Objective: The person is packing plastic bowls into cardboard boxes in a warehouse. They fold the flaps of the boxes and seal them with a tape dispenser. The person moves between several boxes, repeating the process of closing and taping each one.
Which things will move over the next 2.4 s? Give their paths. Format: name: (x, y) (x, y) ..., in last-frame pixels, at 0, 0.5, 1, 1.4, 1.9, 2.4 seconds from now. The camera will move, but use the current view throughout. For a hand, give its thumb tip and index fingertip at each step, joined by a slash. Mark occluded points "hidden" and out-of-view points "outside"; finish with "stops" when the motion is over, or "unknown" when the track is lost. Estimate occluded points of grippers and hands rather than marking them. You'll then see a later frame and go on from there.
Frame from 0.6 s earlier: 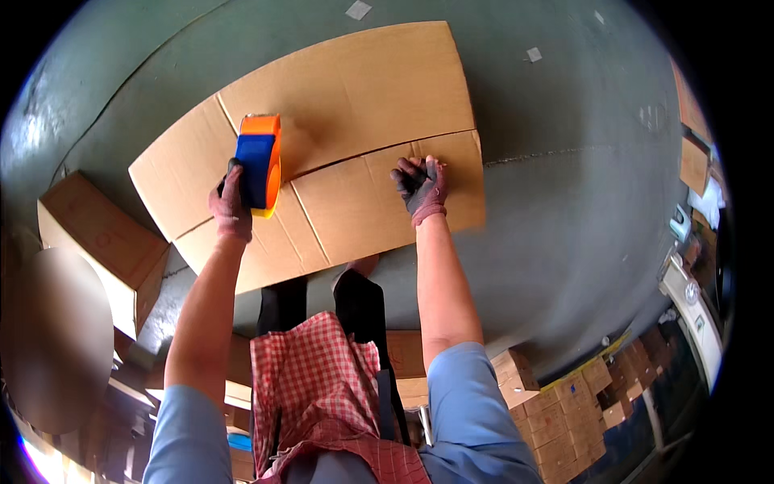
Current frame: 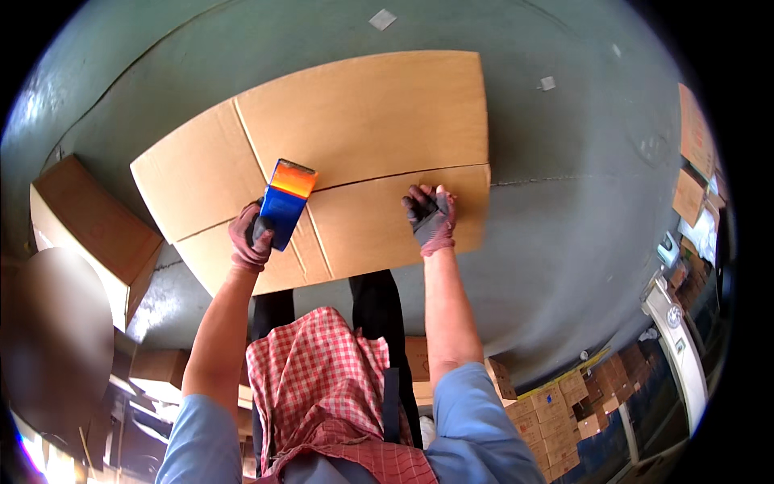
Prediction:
blue and orange tape dispenser: (285, 203) (303, 216) (425, 186) (437, 194) (367, 223) (149, 286)
left hand: (274, 230)/(266, 213) (292, 246)/(277, 220) (414, 196)/(396, 169) (424, 210)/(412, 178) (362, 259)/(335, 240) (150, 305)/(137, 291)
right hand: (441, 188)/(422, 189) (346, 175)/(331, 183) (522, 165)/(515, 167) (469, 158)/(467, 162) (459, 96)/(469, 78) (298, 81)/(312, 58)

